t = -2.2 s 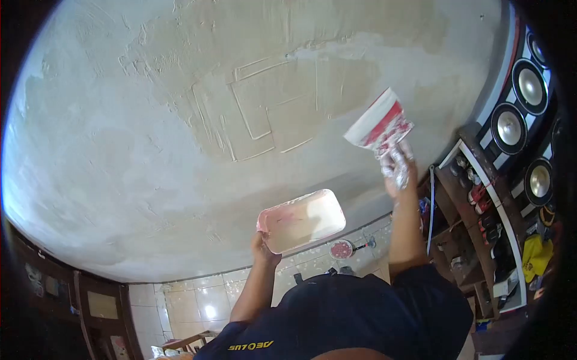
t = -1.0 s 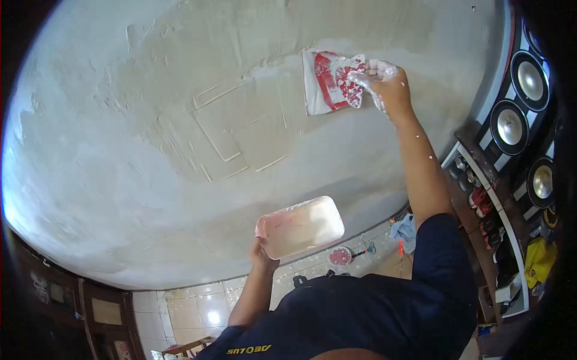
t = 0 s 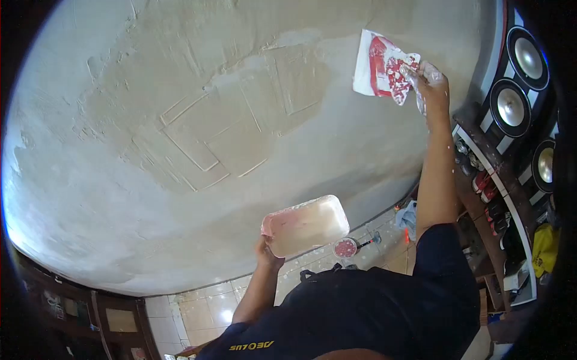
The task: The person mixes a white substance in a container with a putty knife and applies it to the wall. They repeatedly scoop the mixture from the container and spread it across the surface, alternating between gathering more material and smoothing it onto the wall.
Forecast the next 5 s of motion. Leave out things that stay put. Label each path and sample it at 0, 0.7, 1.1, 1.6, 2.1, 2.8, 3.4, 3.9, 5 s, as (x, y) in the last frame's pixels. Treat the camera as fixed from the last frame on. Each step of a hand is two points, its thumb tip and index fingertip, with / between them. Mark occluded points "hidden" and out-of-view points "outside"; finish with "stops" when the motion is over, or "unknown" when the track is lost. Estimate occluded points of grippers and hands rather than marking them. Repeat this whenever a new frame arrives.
red putty knife: (384, 67) (409, 130) (414, 168) (406, 238) (383, 321) outside (372, 308) (368, 226) (400, 75)
pink rectangular plastic container: (305, 226) (355, 198) (369, 199) (379, 239) (360, 336) outside (352, 316) (331, 251) (333, 204)
left hand: (264, 233)/(277, 220) (319, 205)/(328, 192) (339, 208)/(346, 197) (354, 252)/(359, 235) (332, 355)/(331, 339) outside (317, 337)/(320, 318) (294, 273)/(300, 252) (285, 222)/(298, 201)
right hand: (403, 67)/(403, 62) (426, 141)/(421, 138) (427, 171)/(423, 165) (414, 239)/(416, 231) (403, 318)/(403, 314) outside (398, 294)/(399, 291) (394, 217)/(388, 212) (413, 89)/(410, 86)

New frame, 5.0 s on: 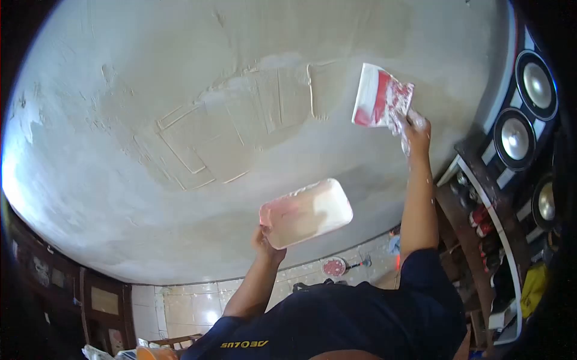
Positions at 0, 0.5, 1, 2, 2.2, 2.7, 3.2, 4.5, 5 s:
red putty knife: (380, 97) (381, 93) (382, 91) (392, 86) (360, 90) (361, 94) (364, 100) (327, 176) (232, 116)
pink rectangular plastic container: (306, 213) (296, 226) (283, 238) (313, 216) (325, 212) (332, 210) (306, 223) (254, 255) (251, 250)
left hand: (259, 221)/(274, 206) (256, 235)/(269, 221) (247, 248)/(258, 233) (275, 230)/(286, 213) (290, 228)/(297, 211) (300, 229)/(304, 210) (268, 242)/(278, 222) (215, 262)/(229, 248) (213, 259)/(226, 247)
right hand: (392, 110)/(390, 108) (390, 109)/(387, 103) (395, 110)/(394, 105) (405, 103)/(401, 104) (379, 99)/(381, 101) (382, 104)/(384, 109) (382, 117)/(382, 119) (331, 191)/(335, 185) (259, 119)/(265, 116)

